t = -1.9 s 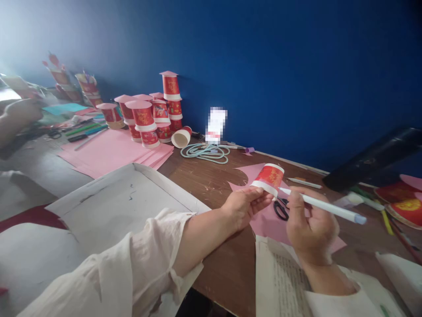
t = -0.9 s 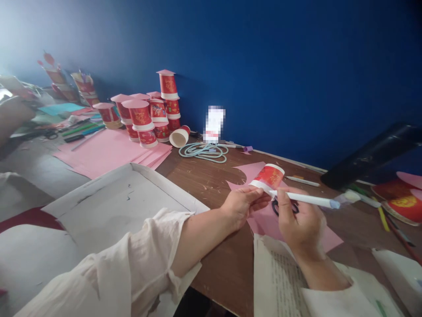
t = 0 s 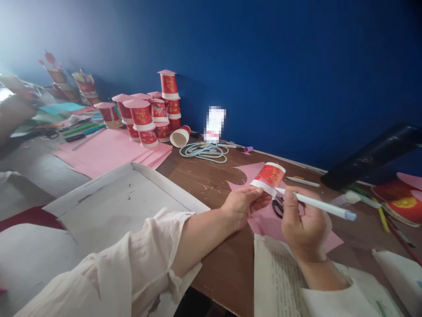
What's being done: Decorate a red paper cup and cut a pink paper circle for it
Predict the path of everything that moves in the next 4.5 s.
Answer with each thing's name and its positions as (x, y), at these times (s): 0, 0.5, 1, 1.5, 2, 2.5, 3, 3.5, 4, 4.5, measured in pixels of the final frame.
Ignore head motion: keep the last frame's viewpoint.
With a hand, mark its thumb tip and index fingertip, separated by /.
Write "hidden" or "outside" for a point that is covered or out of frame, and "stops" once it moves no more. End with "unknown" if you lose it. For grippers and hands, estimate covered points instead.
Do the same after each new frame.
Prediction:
white marker with pale blue end: (316, 204) (305, 201) (317, 204) (294, 204) (287, 204) (283, 206) (275, 212) (301, 215) (320, 214) (324, 209)
left hand: (262, 189)/(268, 189) (262, 189)/(267, 191) (258, 185)/(259, 185) (257, 181)/(259, 182) (257, 182)/(259, 183) (245, 167)/(262, 175) (240, 165)/(263, 171) (249, 169)/(262, 170) (262, 182)/(263, 181) (270, 189)/(267, 188)
right hand: (289, 193)/(285, 189) (279, 193)/(277, 190) (304, 188)/(305, 184) (274, 196)/(285, 191) (274, 196)/(279, 190) (270, 197)/(274, 191) (262, 201)/(264, 196) (286, 199)/(290, 179) (293, 194)/(290, 183) (294, 191)/(295, 184)

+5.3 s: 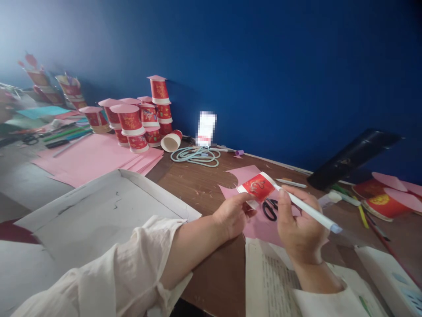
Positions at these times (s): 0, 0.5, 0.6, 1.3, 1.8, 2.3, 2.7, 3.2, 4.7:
white marker with pale blue end: (309, 210) (310, 210) (309, 210) (308, 208) (306, 210) (304, 209) (310, 210) (306, 207) (299, 209)
right hand: (282, 194)/(282, 188) (283, 194)/(284, 187) (284, 193)/(284, 187) (283, 193)/(283, 188) (281, 193)/(280, 188) (279, 193)/(278, 188) (283, 193)/(282, 187) (281, 192)/(280, 188) (274, 195)/(274, 191)

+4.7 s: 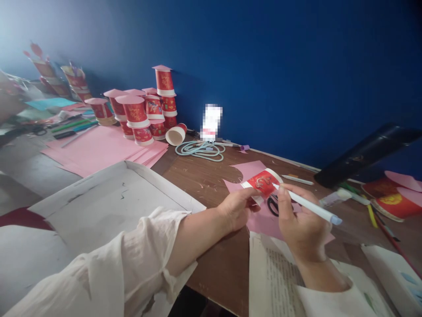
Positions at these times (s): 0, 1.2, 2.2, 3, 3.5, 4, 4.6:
white marker with pale blue end: (308, 204) (322, 207) stops
left hand: (265, 192)/(265, 188) (261, 189)/(262, 188) (262, 190)/(263, 186) (259, 188)/(261, 185) stops
right hand: (282, 190)/(281, 186) (294, 189)/(292, 185) (289, 188)/(288, 184) stops

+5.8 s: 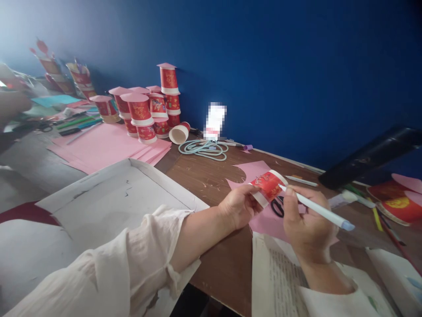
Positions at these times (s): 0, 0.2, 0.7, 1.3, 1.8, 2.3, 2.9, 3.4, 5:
white marker with pale blue end: (317, 208) (316, 208) (314, 208) (318, 211) (309, 208) (308, 207) (311, 209) (317, 211) (324, 212)

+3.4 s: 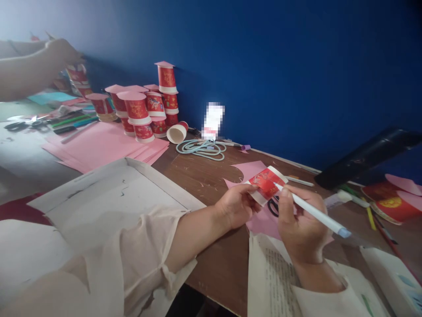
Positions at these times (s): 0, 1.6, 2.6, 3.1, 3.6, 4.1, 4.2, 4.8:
white marker with pale blue end: (313, 210) (319, 212) (311, 208) (308, 209) (307, 210) (307, 201) stops
left hand: (259, 186)/(260, 185) (262, 187)/(261, 184) (261, 188)/(262, 184) (259, 189)/(261, 185) (256, 187)/(258, 184) (257, 188)/(259, 184) (258, 189)/(259, 185) (274, 190)/(275, 186)
right hand: (284, 193)/(284, 189) (290, 192)/(289, 186) (284, 190)/(283, 186) (281, 192)/(280, 187) (285, 191)/(283, 184) (301, 181)/(291, 179) (301, 181)/(283, 178) (293, 178)/(267, 180)

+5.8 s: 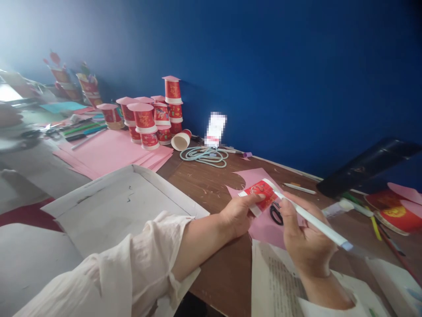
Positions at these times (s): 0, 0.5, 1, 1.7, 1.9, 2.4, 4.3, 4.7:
white marker with pale blue end: (313, 220) (309, 218) (305, 216) (308, 216) (309, 216) (310, 216) (297, 207) hidden
left hand: (267, 195)/(266, 192) (268, 196)/(268, 193) (267, 197)/(267, 194) (266, 195)/(266, 192) (266, 195)/(266, 193) (264, 194)/(265, 192) (259, 182)/(270, 189) (282, 203)/(279, 201)
right hand: (284, 204)/(284, 194) (281, 203)/(280, 194) (280, 202)/(278, 195) (282, 202)/(280, 196) (283, 202)/(280, 196) (282, 202)/(280, 196) (281, 196)/(274, 184) unknown

